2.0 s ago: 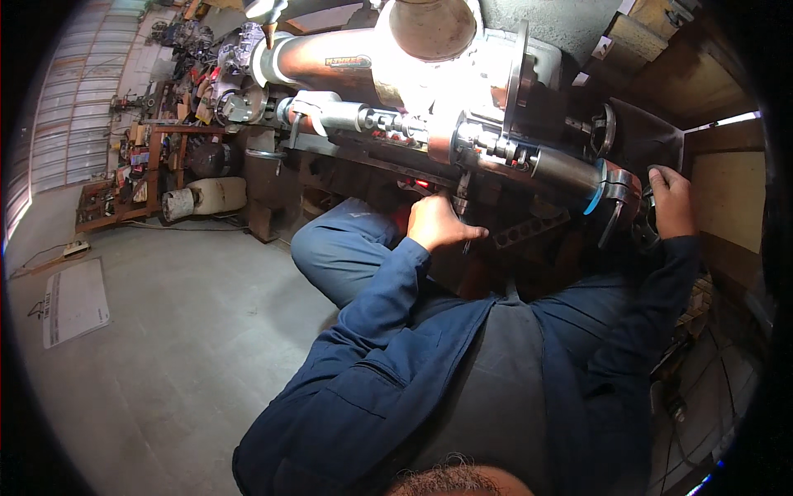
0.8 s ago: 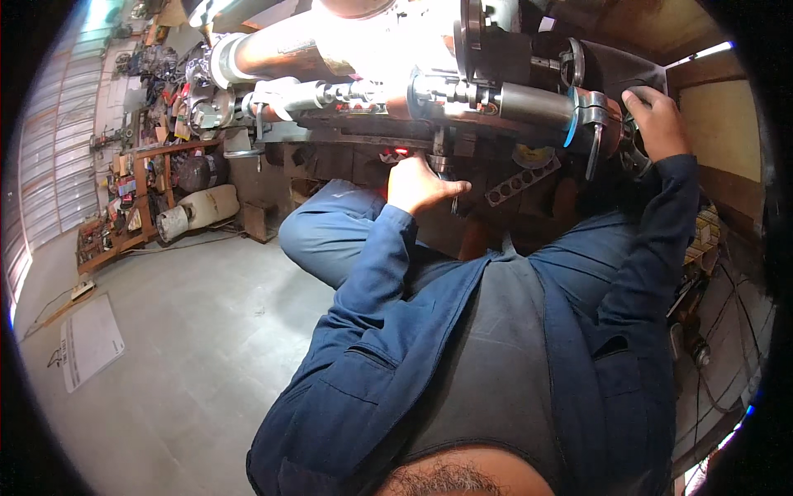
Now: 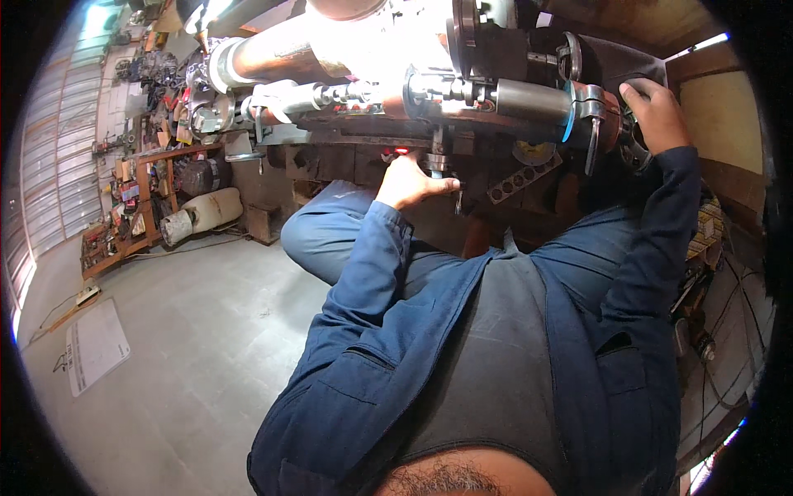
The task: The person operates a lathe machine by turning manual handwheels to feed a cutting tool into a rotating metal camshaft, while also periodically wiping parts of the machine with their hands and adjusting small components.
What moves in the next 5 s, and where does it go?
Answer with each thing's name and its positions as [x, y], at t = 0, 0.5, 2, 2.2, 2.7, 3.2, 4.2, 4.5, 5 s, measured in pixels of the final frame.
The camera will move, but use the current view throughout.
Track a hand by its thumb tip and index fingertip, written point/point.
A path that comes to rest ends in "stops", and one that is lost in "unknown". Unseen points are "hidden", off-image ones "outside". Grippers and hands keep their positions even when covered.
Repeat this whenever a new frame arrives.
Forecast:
spoked steel handwheel: [636, 129] [637, 129] [637, 130] [637, 130] [638, 131] [643, 131] [645, 136] [648, 140] [646, 131]
metal camshaft: [414, 93] [415, 92] [414, 92] [414, 92] [415, 92] [410, 100] [413, 113] [414, 115] [414, 107]
left hand: [454, 186]/[428, 157] [444, 183]/[434, 160] [438, 183]/[435, 161] [438, 183]/[436, 159] [437, 181]/[435, 159] [298, 229]/[281, 230] [287, 235]/[282, 231] [286, 232]/[282, 228] [288, 228]/[283, 225]
right hand: [623, 84]/[628, 85] [624, 84]/[629, 87] [623, 84]/[628, 85] [623, 84]/[628, 86] [631, 76]/[639, 78] [651, 139]/[665, 121] [621, 170]/[650, 181] [649, 162]/[674, 153] [650, 123]/[651, 100]

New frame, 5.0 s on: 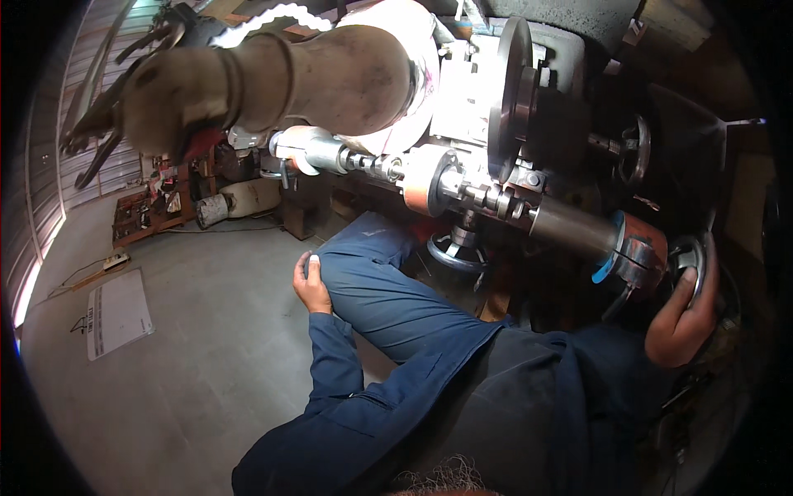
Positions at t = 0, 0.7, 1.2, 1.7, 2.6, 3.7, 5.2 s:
spoked steel handwheel: [688, 273] [683, 280] [666, 247] [672, 297] hidden [702, 270] [706, 261]
metal camshaft: [447, 184] [447, 176] [451, 159] [471, 172] [516, 150] [508, 144] [461, 179]
left hand: [312, 258]/[309, 252] [317, 250]/[304, 247] [302, 123]/[304, 115] [230, 142]/[252, 127] [257, 115]/[272, 97] [319, 107]/[316, 115] [304, 122]/[291, 104]
right hand: [695, 268]/[707, 235] [693, 287]/[718, 261] [662, 200]/[690, 158] [626, 237]/[635, 217] [657, 221]/[665, 204] [710, 280]/[729, 257] [717, 236]/[724, 216]

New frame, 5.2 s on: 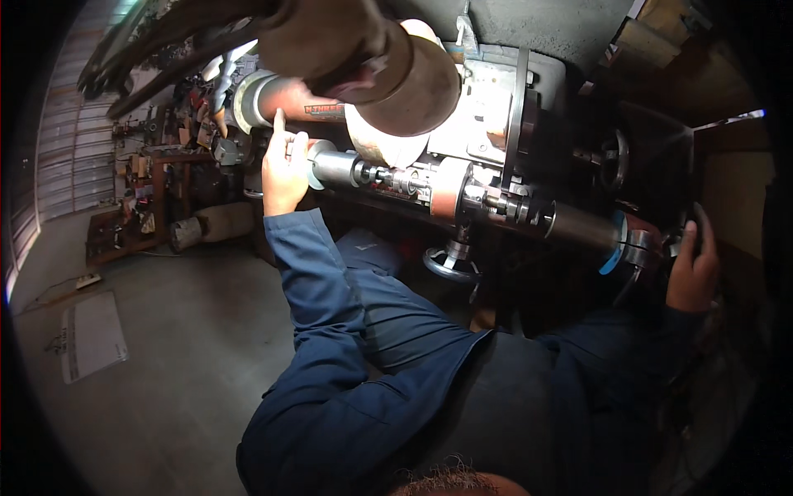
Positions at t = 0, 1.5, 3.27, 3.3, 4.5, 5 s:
spoked steel handwheel: [685, 246] [676, 265] stops
left hand: [303, 137]/[289, 118] [295, 133]/[295, 124] [298, 132]/[298, 128] [299, 132]/[299, 127] [302, 137]/[305, 138] [300, 136]/[300, 132]
right hand: [692, 222]/[697, 205] [669, 287]/[697, 288] [677, 303]/[699, 278] [674, 306]/[697, 281] [662, 294]/[689, 295] [726, 215]/[735, 213]

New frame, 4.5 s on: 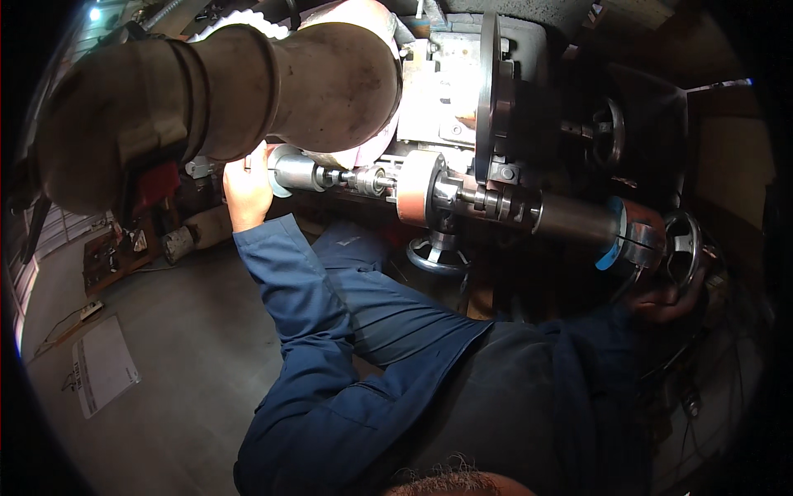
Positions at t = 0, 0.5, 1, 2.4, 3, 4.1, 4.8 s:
left hand: [260, 145]/[264, 145] [258, 144]/[259, 139] [255, 145]/[255, 139] [258, 147]/[259, 149] [259, 146]/[259, 150] [351, 188]/[362, 192] [346, 179]/[368, 189]
right hand: [665, 285]/[694, 287] [734, 199]/[743, 194] [691, 281]/[697, 248] [704, 193]/[724, 182] [692, 214]/[692, 203] [706, 251]/[725, 236] [684, 264]/[682, 193]

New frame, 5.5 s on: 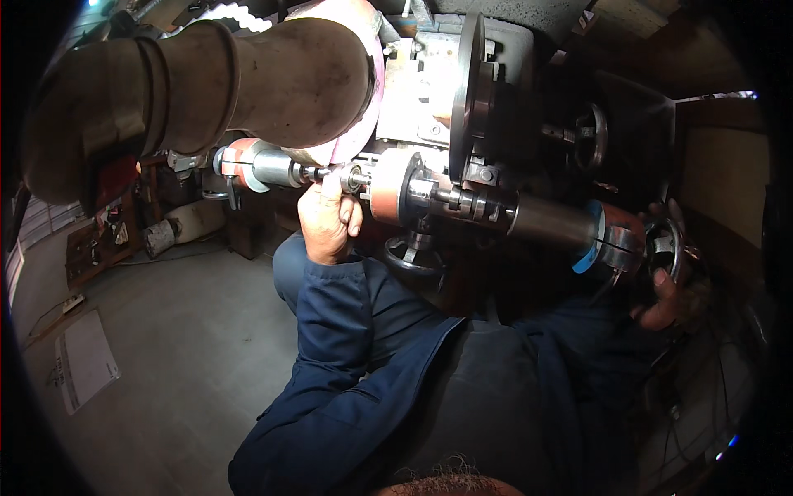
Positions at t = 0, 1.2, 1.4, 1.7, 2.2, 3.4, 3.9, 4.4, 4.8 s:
spoked steel handwheel: [665, 248] [675, 223] [671, 229] [681, 225] [683, 220] [658, 259] [652, 257] stops
metal camshaft: [411, 190] [399, 194] [376, 213] [395, 186] [413, 171] [412, 184] [404, 190] stops
left hand: [328, 173]/[353, 181] [259, 132]/[244, 112] [262, 133]/[245, 110] [258, 127]/[242, 104] [262, 120]/[250, 104] [240, 131]/[240, 132] [195, 202]/[193, 200] [376, 238]/[438, 234] [446, 263]/[385, 239]
right hand: [660, 274]/[669, 204] [700, 224]/[717, 198] [727, 188]/[707, 141] [735, 200]/[711, 153] [699, 195]/[699, 170] [698, 257]/[698, 207] [609, 177]/[601, 165] [625, 177]/[625, 156] [625, 180]/[626, 159]

